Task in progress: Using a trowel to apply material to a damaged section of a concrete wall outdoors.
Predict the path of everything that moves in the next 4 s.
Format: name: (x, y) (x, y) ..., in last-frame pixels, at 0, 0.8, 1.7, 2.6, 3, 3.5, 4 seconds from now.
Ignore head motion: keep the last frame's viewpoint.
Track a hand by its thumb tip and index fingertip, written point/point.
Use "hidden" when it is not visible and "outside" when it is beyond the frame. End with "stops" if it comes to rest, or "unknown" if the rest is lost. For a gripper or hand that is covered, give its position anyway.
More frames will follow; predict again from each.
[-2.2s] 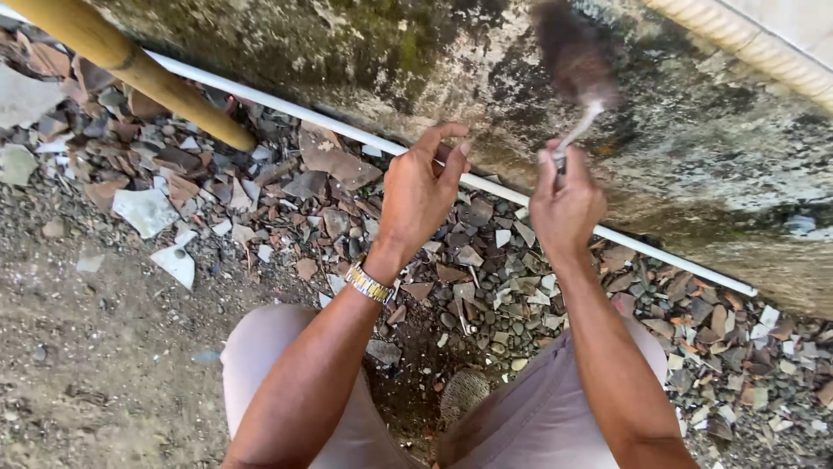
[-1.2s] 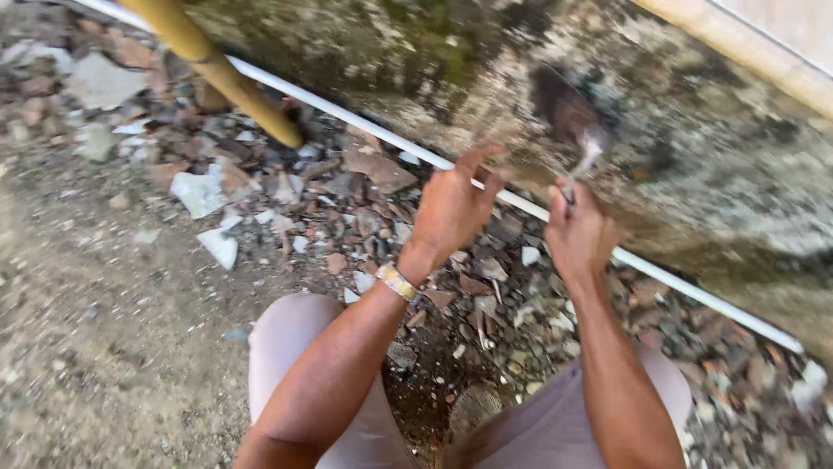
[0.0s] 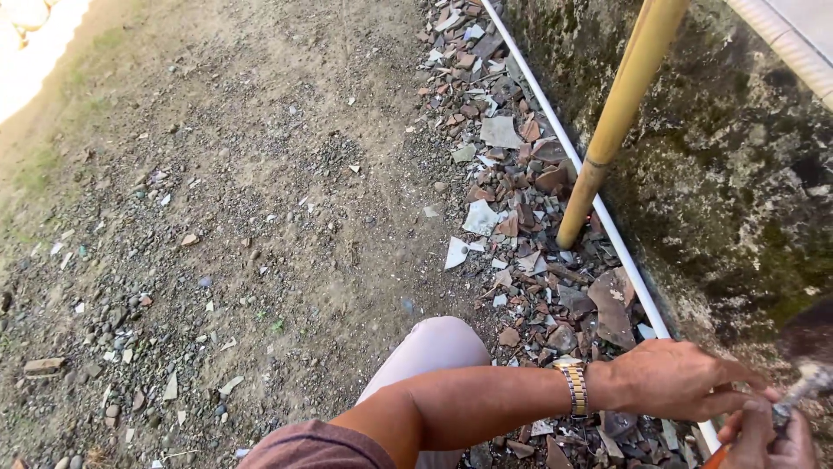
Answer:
metal trowel with orange handle: (812, 378) (763, 361) (762, 344) (812, 402) (821, 415) outside outside
left hand: (748, 406)/(766, 387) (732, 401)/(755, 381) (742, 383)/(758, 361) (758, 428)/(796, 407) (766, 462)/(811, 418) (766, 406)/(784, 384) (752, 408)/(764, 388)
right hand: (754, 403)/(746, 403) (696, 393)/(714, 379) (704, 396)/(699, 397) (737, 422)/(726, 416) (755, 433)/(732, 457) outside (777, 416)/(769, 424)

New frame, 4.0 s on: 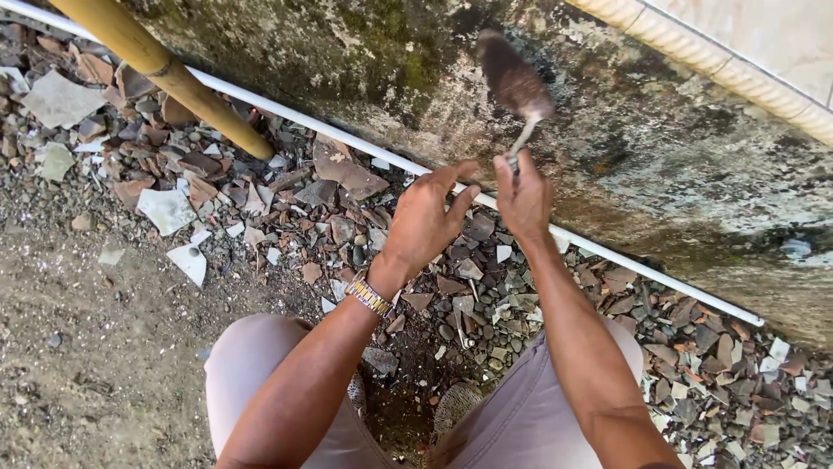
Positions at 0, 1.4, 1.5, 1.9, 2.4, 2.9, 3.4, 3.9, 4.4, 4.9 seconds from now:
metal trowel with orange handle: (532, 116) (635, 104) (637, 99) (628, 96) (702, 110) (659, 113) (628, 120) (608, 132) (729, 228) (624, 199)
right hand: (502, 159)/(503, 166) (568, 144)/(559, 156) (583, 137)/(569, 153) (564, 137)/(556, 151) (638, 142)/(616, 154) (594, 150)/(575, 166) (583, 156)/(570, 175) (554, 168)/(542, 181) (727, 239)/(688, 240) (606, 222)/(579, 237)

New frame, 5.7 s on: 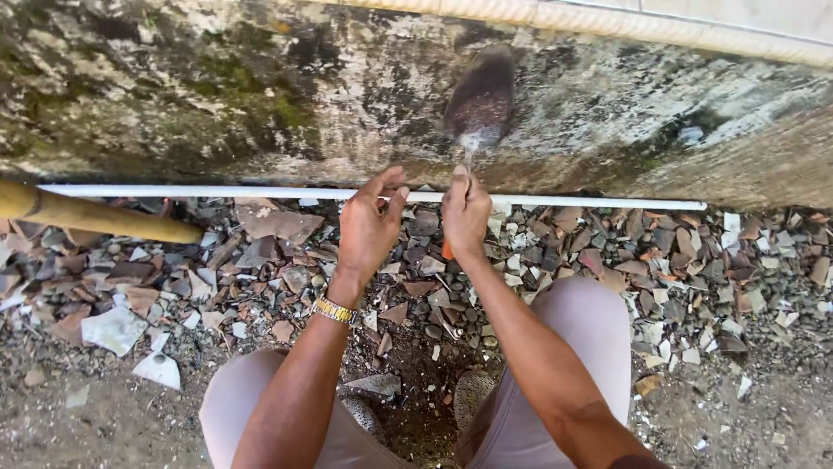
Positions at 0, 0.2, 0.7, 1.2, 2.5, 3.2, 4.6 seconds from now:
metal trowel with orange handle: (470, 141) (477, 140) (462, 136) (446, 136) (409, 132) (408, 140) (450, 126)
left hand: (404, 192)/(398, 167) (405, 184)/(396, 162) (397, 185)/(388, 161) (397, 185)/(388, 157) (390, 175)/(377, 147) (389, 175)/(378, 149) (400, 174)/(393, 149)
right hand: (457, 172)/(450, 199) (464, 172)/(451, 197) (452, 172)/(440, 190) (442, 172)/(438, 186) (388, 175)/(384, 178) (404, 174)/(389, 190) (441, 168)/(445, 190)

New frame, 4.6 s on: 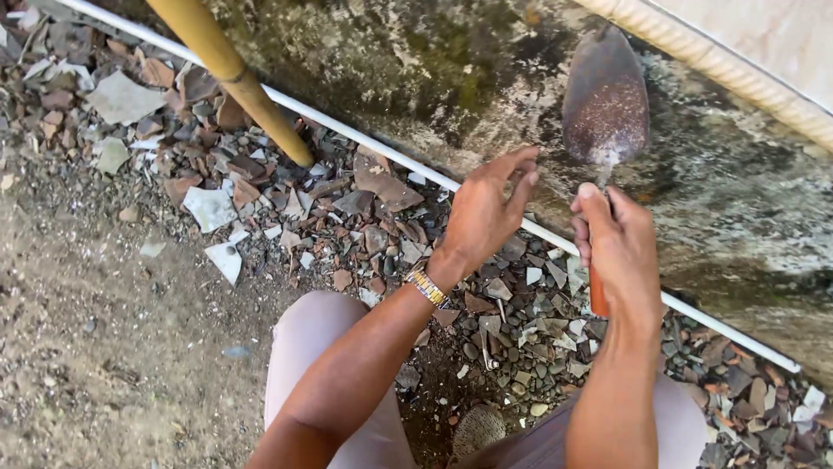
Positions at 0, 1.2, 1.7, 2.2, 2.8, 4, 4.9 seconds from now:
metal trowel with orange handle: (607, 154) (575, 131) (548, 159) (580, 182) (602, 198) (580, 239) (611, 76)
left hand: (530, 179)/(534, 153) (539, 169)/(528, 120) (537, 194)/(535, 165) (534, 203)/(515, 119) (559, 191)/(559, 162) (539, 179)/(539, 153) (532, 176)/(517, 143)
right hand: (576, 190)/(567, 212) (556, 140)/(560, 133) (506, 222)/(515, 207) unknown

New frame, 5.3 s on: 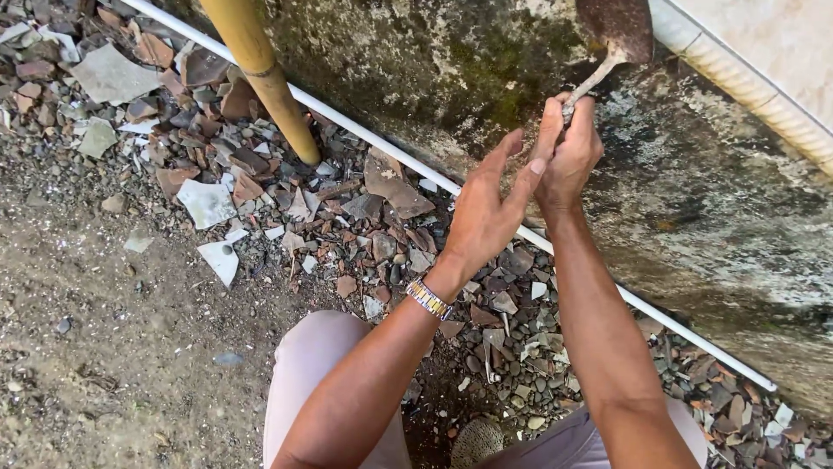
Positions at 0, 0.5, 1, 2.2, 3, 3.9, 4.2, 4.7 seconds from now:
metal trowel with orange handle: (616, 55) (600, 63) (561, 106) (522, 127) (565, 72) (583, 67) (607, 65) (622, 72)
left hand: (538, 165)/(515, 131) (552, 173)/(522, 137) (550, 193)/(520, 151) (570, 209)/(531, 154) (561, 188)/(524, 136) (551, 175)/(517, 128) (546, 174)/(515, 129) (550, 178)/(521, 131)
right hand: (556, 100)/(556, 106) (554, 119)/(552, 122) (531, 144)/(531, 144) (524, 172)/(524, 175) (518, 123)/(519, 130) (555, 91)/(553, 92) (550, 101)/(545, 103) (568, 110)/(563, 117)

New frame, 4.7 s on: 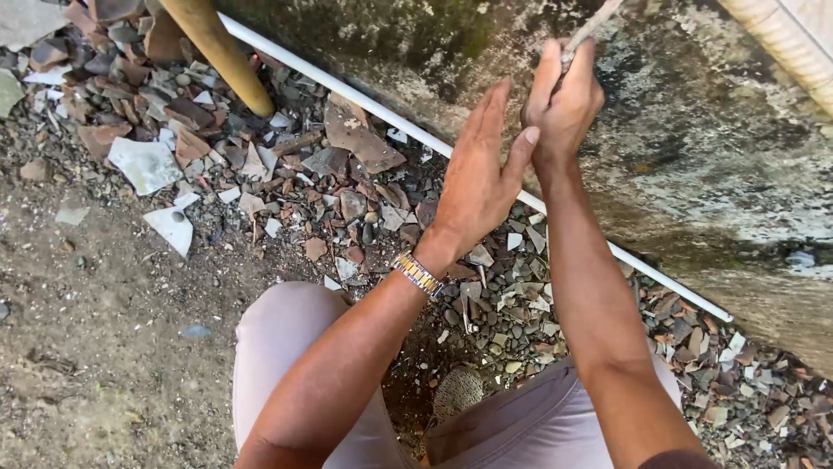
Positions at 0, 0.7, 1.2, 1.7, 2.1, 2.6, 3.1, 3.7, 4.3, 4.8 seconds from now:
metal trowel with orange handle: (608, 8) (637, 19) (590, 22) (545, 51) (628, 46) (633, 36) (591, 35) (606, 33) (588, 33) (554, 75)
left hand: (534, 131)/(501, 77) (534, 136)/(501, 79) (538, 142)/(508, 91) (540, 145)/(513, 94) (548, 147)/(518, 97) (553, 150)/(526, 99) (552, 147)/(514, 94) (543, 147)/(507, 92) (553, 156)/(508, 101) (551, 170)/(515, 115)
right hand: (549, 54)/(542, 62) (556, 72)/(549, 81) (534, 68)/(529, 68) (512, 98)/(516, 94) (569, 91)/(558, 106) (568, 83)/(555, 94) (542, 75)/(537, 79) (541, 81)/(526, 85) (537, 79)/(535, 81) (517, 111)/(513, 113)

